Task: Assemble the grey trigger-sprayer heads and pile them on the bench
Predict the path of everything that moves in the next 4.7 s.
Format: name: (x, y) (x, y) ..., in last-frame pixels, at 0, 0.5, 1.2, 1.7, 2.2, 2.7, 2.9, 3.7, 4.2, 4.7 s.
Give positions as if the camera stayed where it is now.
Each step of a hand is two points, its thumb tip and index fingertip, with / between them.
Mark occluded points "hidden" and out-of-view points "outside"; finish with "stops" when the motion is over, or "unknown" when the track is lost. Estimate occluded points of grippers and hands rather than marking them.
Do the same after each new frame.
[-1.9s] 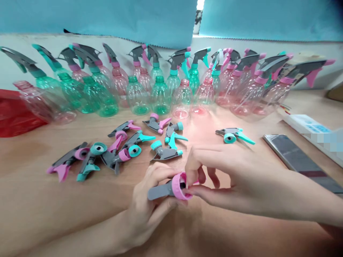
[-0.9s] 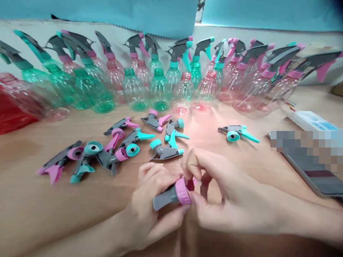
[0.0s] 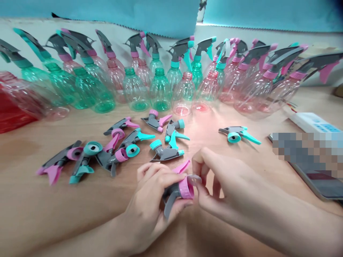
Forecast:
grey trigger-sprayer head with pink collar: (178, 191) (175, 181) (172, 185) (173, 188) (174, 186) (174, 186) (174, 187) (173, 190) (193, 239) (226, 237)
left hand: (188, 199)/(186, 182) (179, 189)/(185, 168) (182, 194)/(186, 174) (182, 197)/(186, 176) (183, 199)/(187, 173) (183, 200)/(188, 174) (183, 201)/(187, 174) (186, 201)/(184, 172) (193, 211)/(184, 189) (198, 202)/(200, 179)
right hand: (202, 184)/(201, 187) (201, 177)/(195, 180) (204, 183)/(188, 192) (200, 186)/(196, 182) (198, 185)/(187, 173) (199, 185)/(186, 166) (198, 184)/(188, 175) (193, 189)/(187, 179) (197, 227)/(183, 199) (229, 231)/(221, 206)

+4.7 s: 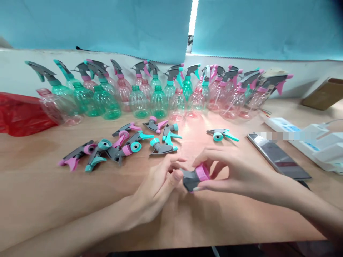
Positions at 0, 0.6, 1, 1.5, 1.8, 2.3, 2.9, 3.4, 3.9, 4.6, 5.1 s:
grey trigger-sprayer head with pink collar: (195, 178) (226, 153) (230, 146) (227, 143) (224, 141) (220, 137) stops
grey trigger-sprayer head with teal collar: (163, 148) (165, 148) (164, 162) (164, 164) (165, 162) (166, 168) (165, 168) (166, 167) (167, 171) (169, 174) (170, 174)
left hand: (182, 168)/(186, 160) (166, 143)/(158, 144) (170, 151)/(167, 142) (169, 160)/(167, 155) (166, 159)/(164, 148) (168, 165)/(171, 154) (168, 165)/(169, 156) (171, 166)/(171, 154) (171, 170)/(171, 158) (173, 170)/(172, 162) (173, 173)/(173, 167)
right hand: (202, 186)/(198, 173) (223, 160)/(219, 159) (224, 149)/(221, 142) (181, 151)/(178, 152) (175, 149)/(177, 151) (175, 160)/(177, 156) (171, 163)/(176, 151) (168, 158)/(173, 152) (170, 167)/(173, 151) (171, 165)/(172, 154) (174, 166)/(173, 152)

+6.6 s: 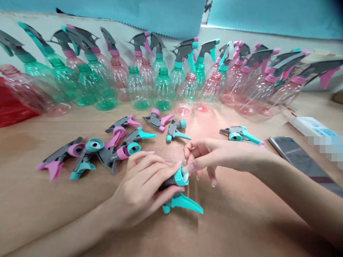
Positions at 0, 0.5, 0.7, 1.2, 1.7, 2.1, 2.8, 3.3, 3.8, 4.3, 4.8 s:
grey trigger-sprayer head with teal collar: (175, 189) (176, 191) (175, 188) (175, 187) (175, 188) (175, 188) (177, 190) (192, 191) (210, 201) (251, 167) (263, 169)
left hand: (181, 186)/(182, 170) (182, 189)/(184, 173) (178, 185)/(182, 168) (177, 183)/(183, 162) (177, 185)/(184, 165) (177, 184)/(183, 166) (179, 186)/(186, 172) (191, 186)/(197, 173) (209, 190)/(215, 181) (255, 161)/(253, 148) (269, 158)/(260, 162)
right hand: (186, 172)/(186, 162) (192, 179)/(190, 164) (197, 177)/(201, 159) (191, 174)/(198, 163) (189, 171)/(197, 169) (189, 173)/(192, 170) (191, 179)/(188, 172) (209, 175)/(205, 174) (231, 173)/(215, 169) (331, 140)/(307, 131) (317, 139)/(286, 121)

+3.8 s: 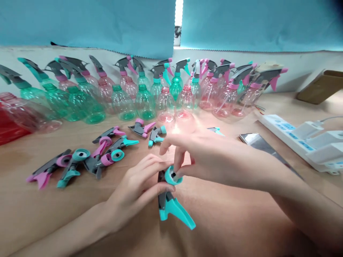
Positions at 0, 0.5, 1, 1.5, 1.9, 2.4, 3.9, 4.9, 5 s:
grey trigger-sprayer head with teal collar: (168, 191) (206, 161) (224, 164) (222, 170) stops
grey trigger-sprayer head with teal collar: (118, 148) (118, 148) (118, 148) (118, 148) (118, 148) (117, 150) (161, 162) (160, 168) (160, 167)
left hand: (172, 183)/(176, 175) (211, 156)/(210, 146) (229, 153)/(225, 157) (201, 142)/(196, 145) (143, 130)/(143, 129) (116, 149)/(122, 146) (166, 166)/(166, 157) stops
right hand: (181, 165)/(169, 163) (236, 133)/(220, 128) (237, 133)/(219, 123) (223, 138)/(212, 124) (213, 141)/(205, 127) unknown

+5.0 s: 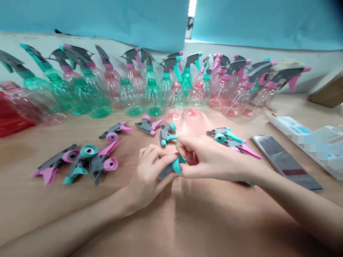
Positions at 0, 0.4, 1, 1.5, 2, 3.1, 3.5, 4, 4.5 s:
left hand: (178, 168)/(179, 159) (179, 169)/(179, 162) (180, 169)/(179, 159) (176, 168)/(180, 157) (180, 171)/(180, 158) (181, 172)/(180, 161) (180, 172)/(180, 160) (183, 174)/(179, 162) (181, 176)/(182, 162)
right hand: (185, 172)/(190, 161) (188, 169)/(190, 166) (186, 165)/(189, 159) (185, 165)/(186, 161) (184, 160)/(183, 161) (199, 165)/(190, 169) (197, 165)/(189, 167) (192, 166)/(181, 168) (195, 168)/(194, 173)

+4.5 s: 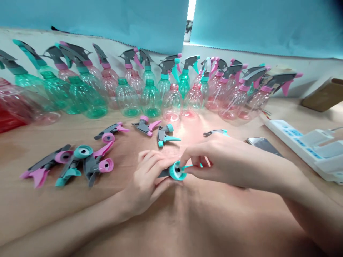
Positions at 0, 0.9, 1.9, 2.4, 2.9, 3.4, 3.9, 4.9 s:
grey trigger-sprayer head with teal collar: (174, 171) (228, 200) (235, 160) (241, 152) (229, 149) stops
grey trigger-sprayer head with pink collar: (96, 166) (96, 166) (96, 166) (96, 166) (96, 166) (96, 166) (92, 170) (144, 177)
left hand: (178, 178)/(179, 164) (221, 204)/(231, 196) (238, 164)/(222, 161) (235, 151)/(238, 148) (223, 154)/(228, 148) (183, 162)/(189, 156) (101, 172)/(105, 156) (148, 182)/(150, 172)
right hand: (191, 170)/(190, 175) (219, 143)/(208, 142) (227, 142)/(216, 140) (232, 131)/(219, 129) (230, 137)/(215, 130) (212, 150)/(204, 138) (170, 172)/(165, 165) (160, 174)/(161, 176)

